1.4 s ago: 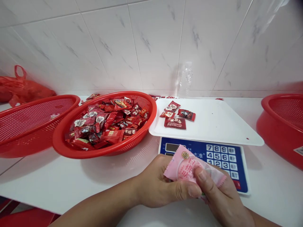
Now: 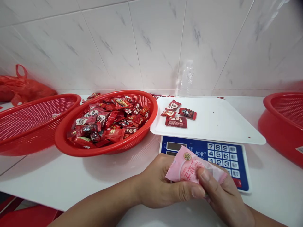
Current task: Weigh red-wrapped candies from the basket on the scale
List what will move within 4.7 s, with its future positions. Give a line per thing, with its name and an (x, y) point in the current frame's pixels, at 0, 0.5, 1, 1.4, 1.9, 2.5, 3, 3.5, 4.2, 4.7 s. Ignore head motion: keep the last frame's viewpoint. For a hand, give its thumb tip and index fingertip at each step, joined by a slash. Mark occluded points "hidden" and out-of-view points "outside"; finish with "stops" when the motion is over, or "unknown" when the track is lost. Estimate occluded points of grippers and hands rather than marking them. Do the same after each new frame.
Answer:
pink candy packet: (196, 169) (196, 169) (196, 172) (194, 170) (199, 170) (198, 171) (192, 162) (193, 159) (205, 187) (192, 162)
left hand: (204, 194)/(211, 197) (203, 194)/(206, 199) (195, 172)/(200, 182) (190, 163)/(197, 181) (196, 168)/(197, 184) (195, 173)/(202, 182) (205, 188)/(210, 178) (195, 164)/(191, 183) (183, 150)/(176, 185) (186, 156)/(187, 175)
right hand: (195, 172)/(180, 172) (195, 172)/(183, 181) (194, 173)/(187, 186) (193, 177)/(185, 183) (193, 177)/(195, 195) (189, 184)/(191, 197) (194, 164)/(184, 166) (194, 162)/(179, 166) (198, 169)/(187, 144) (207, 159)/(208, 170)

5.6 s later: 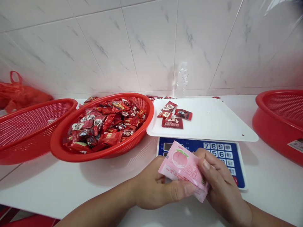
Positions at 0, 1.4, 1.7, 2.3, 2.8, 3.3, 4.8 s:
pink candy packet: (186, 169) (192, 128) stops
bunch of dark red wrapped candies: (174, 115) (174, 115) (174, 115) (174, 115) (174, 115) (181, 106) (300, 132)
left hand: (195, 188)/(195, 193) (166, 142)/(176, 167) (168, 150)/(175, 171) (135, 120)/(138, 114) (136, 94)/(140, 91) (201, 114)/(188, 103) (284, 91)/(265, 93)
right hand: (198, 162)/(199, 177) (197, 155)/(181, 153) (179, 164)/(171, 154) (162, 213)/(159, 212) (162, 210)/(153, 205) (160, 206)/(152, 195) (167, 203)/(157, 196)

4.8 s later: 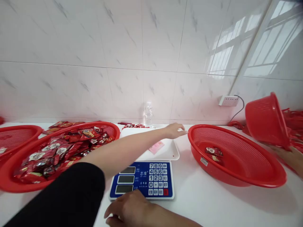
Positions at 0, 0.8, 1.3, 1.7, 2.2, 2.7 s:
pink candy packet: (156, 147) (164, 145) (190, 127) hidden hidden hidden
left hand: (188, 133)/(185, 132) (168, 151)/(168, 143) (196, 131)/(192, 128) (181, 139)/(179, 127) (106, 164)/(108, 150) (102, 155)/(108, 150)

